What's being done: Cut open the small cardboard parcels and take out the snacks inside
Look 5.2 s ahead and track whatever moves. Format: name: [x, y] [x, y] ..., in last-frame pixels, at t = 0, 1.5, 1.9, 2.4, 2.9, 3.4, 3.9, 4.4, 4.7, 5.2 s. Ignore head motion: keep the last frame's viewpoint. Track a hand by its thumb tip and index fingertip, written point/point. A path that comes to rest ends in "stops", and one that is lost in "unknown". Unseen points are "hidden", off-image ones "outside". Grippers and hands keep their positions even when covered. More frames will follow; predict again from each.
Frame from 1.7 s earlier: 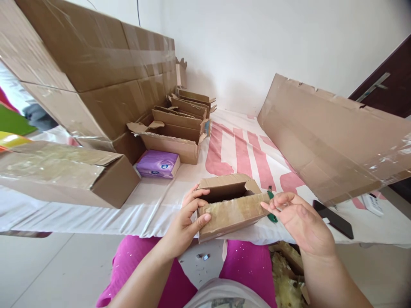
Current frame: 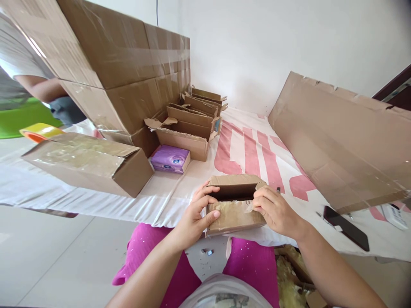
small cardboard parcel with open flaps: [235, 206] [237, 206] [234, 204] [239, 209] [251, 207] [244, 204] stops
left hand: [219, 210]/[218, 210] [218, 209]/[217, 209] [218, 209]/[217, 210] [217, 208]/[216, 208] [259, 221]/[263, 212] [267, 219]/[264, 221] [266, 226]/[267, 224] [266, 218]/[265, 221] [264, 213]/[264, 217] [271, 229]/[275, 226]
right hand: [258, 204]/[255, 213] [247, 219]/[256, 209] [260, 198]/[259, 203] [255, 197]/[257, 202] [257, 206]/[262, 203] [272, 236]/[263, 198] [271, 241]/[264, 207] [270, 239]/[263, 206] [269, 237]/[263, 205] [272, 234]/[266, 202]

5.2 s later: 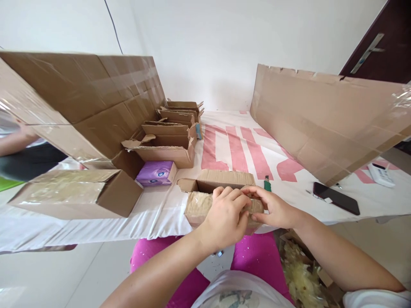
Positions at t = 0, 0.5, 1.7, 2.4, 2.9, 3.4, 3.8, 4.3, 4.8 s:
strip of clear packing tape: hidden hidden hidden [230, 201] [217, 194] [186, 210] [194, 231] [211, 246] [230, 264]
left hand: [246, 214]/[250, 211] [243, 200]/[244, 206] [233, 198]/[233, 197] [227, 198]/[225, 203] [208, 190]/[208, 197] [171, 209]/[171, 216] [180, 228]/[179, 226] [201, 263]/[218, 241] [230, 260]/[227, 258]
right hand: [250, 219]/[242, 192] [253, 224]/[239, 193] [235, 215]/[239, 208] [235, 216]/[245, 212] [237, 215]/[246, 211] [243, 204]/[252, 204] [253, 200]/[246, 182] [225, 239]/[216, 244] [231, 256]/[231, 251]

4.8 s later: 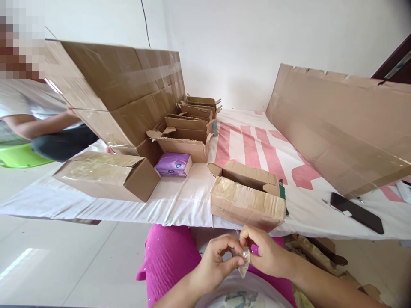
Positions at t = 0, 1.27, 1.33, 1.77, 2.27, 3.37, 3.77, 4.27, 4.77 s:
small cardboard parcel with open flaps: [247, 197] [247, 206] [246, 207] [245, 206] [244, 204] [172, 187] stops
green and white snack pack: hidden [243, 204] [243, 204] [243, 204] [235, 201] [235, 204] [246, 178] [245, 158] [239, 162]
left hand: [245, 258]/[241, 255] [214, 205]/[216, 207] [214, 208]/[216, 210] [217, 212]/[223, 203] [219, 218]/[226, 207] unknown

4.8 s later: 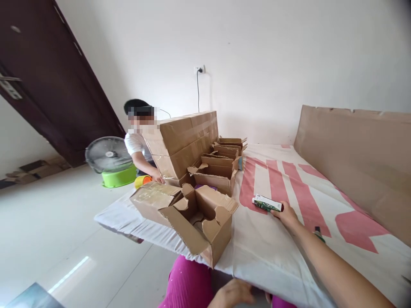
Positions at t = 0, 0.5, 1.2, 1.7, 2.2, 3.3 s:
small cardboard parcel with open flaps: [203, 222] [204, 219] [205, 203] [211, 191] [214, 179] [218, 171]
green and white snack pack: [265, 200] [258, 204] [257, 204] stops
left hand: outside/[253, 304] [207, 246]/[190, 231] [203, 225]/[198, 216] [209, 209]/[205, 204] [214, 196]/[209, 191] [238, 199]/[237, 190]

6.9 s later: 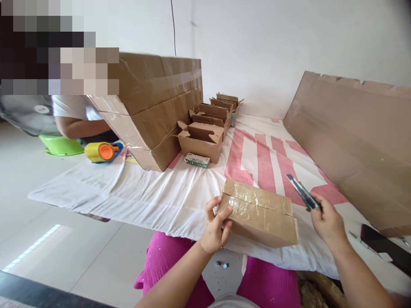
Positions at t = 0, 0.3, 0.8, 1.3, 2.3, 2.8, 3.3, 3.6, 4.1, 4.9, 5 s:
green utility knife: [305, 194] [271, 193] [248, 199] [251, 200] [294, 215] [307, 205] [306, 223] [305, 232] stops
left hand: [227, 219]/[231, 210] [227, 220]/[231, 211] [226, 220]/[230, 210] [226, 219]/[230, 210] [225, 220]/[230, 211] [229, 219]/[229, 207] [216, 213]/[217, 205] [219, 213]/[218, 208] [220, 205]/[221, 197] [222, 205]/[219, 204] [222, 204]/[218, 204]
right hand: [314, 208]/[308, 193] [296, 203]/[279, 186] [270, 206]/[257, 194] [272, 205]/[258, 196] [317, 224]/[296, 214] [312, 212]/[308, 201] [289, 245]/[285, 227] [278, 235]/[280, 230] stops

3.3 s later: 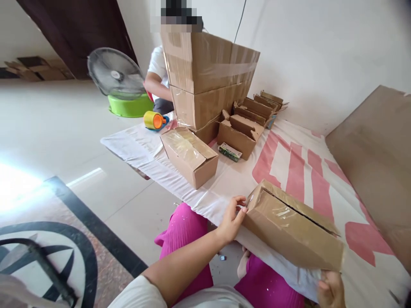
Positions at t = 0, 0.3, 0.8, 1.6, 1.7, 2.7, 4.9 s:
small taped cardboard parcel: [292, 227] [293, 225] [291, 223] [290, 223] [291, 223] [282, 219] [283, 219]
green utility knife: [337, 256] [331, 265] stops
left hand: [245, 208]/[245, 201] [248, 209]/[244, 203] [252, 202]/[251, 195] [255, 203]/[248, 201] [254, 201]/[247, 200] [265, 273]/[264, 275] [274, 212]/[267, 205]
right hand: [311, 270]/[308, 250] [299, 255]/[300, 250] [300, 255]/[300, 250] [299, 256]/[299, 250] [299, 256]/[299, 250] [277, 280]/[275, 281] unknown

